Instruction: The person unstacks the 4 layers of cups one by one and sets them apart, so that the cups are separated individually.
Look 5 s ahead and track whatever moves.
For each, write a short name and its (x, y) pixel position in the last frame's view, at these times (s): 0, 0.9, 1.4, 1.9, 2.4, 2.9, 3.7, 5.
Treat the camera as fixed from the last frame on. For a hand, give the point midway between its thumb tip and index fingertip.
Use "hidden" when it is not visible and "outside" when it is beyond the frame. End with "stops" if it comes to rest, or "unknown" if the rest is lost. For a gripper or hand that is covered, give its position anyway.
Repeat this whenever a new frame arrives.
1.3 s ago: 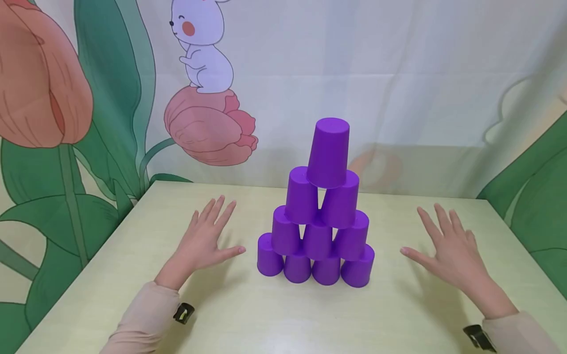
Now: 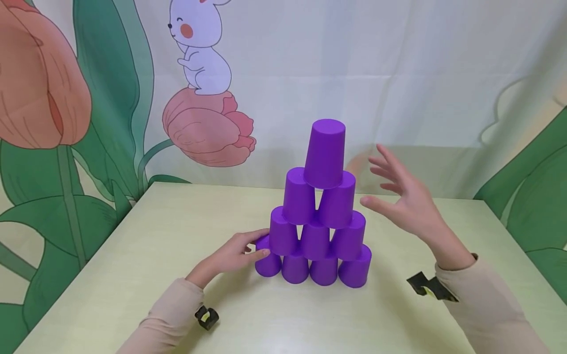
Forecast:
purple plastic cup: (325, 153) (324, 153) (326, 153) (350, 153) (383, 159) (403, 171) (404, 202) (409, 222)
right hand: (361, 173) (324, 151) (319, 153) (341, 154) (372, 160) (390, 171) (396, 199) (401, 217)

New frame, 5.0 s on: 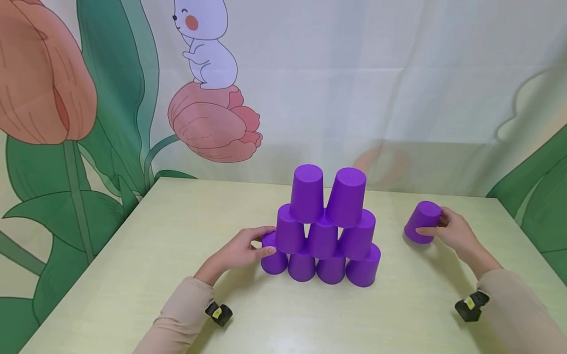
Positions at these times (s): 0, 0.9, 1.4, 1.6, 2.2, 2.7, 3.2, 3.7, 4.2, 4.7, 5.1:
right hand: (411, 215) (413, 218) (426, 210) (427, 209) (424, 203) (412, 204) (397, 204) (380, 199) (361, 193) (346, 192) (340, 193)

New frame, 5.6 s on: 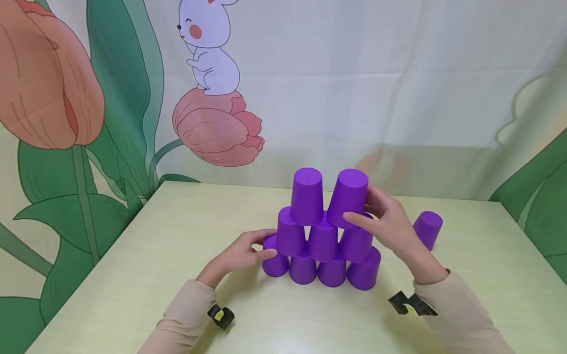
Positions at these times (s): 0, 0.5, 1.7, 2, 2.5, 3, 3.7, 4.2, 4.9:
purple plastic cup: (348, 199) (362, 199) (397, 211) (407, 214) (417, 218) (422, 224) (434, 228) (447, 230) (460, 232)
right hand: (343, 197) (356, 198) (387, 208) (394, 210) (405, 213) (412, 217) (424, 223) (434, 224) (447, 224)

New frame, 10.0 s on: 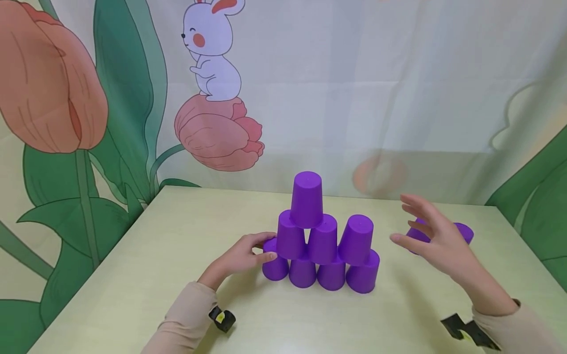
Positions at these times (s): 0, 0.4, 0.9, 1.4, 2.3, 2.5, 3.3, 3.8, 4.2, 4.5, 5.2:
purple plastic cup: (307, 200) (307, 200) (307, 200) (307, 200) (307, 200) (306, 200) (308, 201) (314, 206) (321, 213) (328, 218) (356, 231)
right hand: (387, 212) (372, 211) (358, 206) (344, 201) (314, 193) (309, 191) (306, 191) (312, 196) (320, 203) (327, 207) (352, 217)

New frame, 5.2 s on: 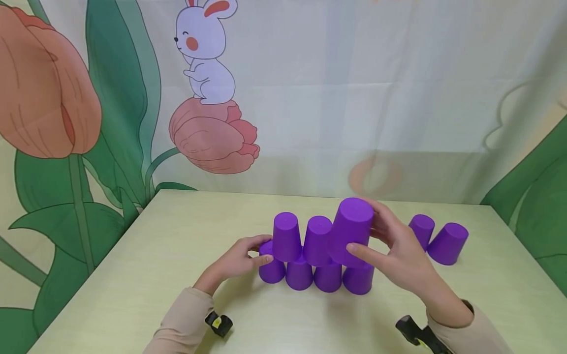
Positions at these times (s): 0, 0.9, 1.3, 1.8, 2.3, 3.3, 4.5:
purple plastic cup: (351, 232) (389, 242) (403, 245) (420, 247) (438, 248) (474, 245) (485, 255)
right hand: (346, 219) (382, 228) (395, 232) (411, 234) (428, 234) (456, 234) (472, 243)

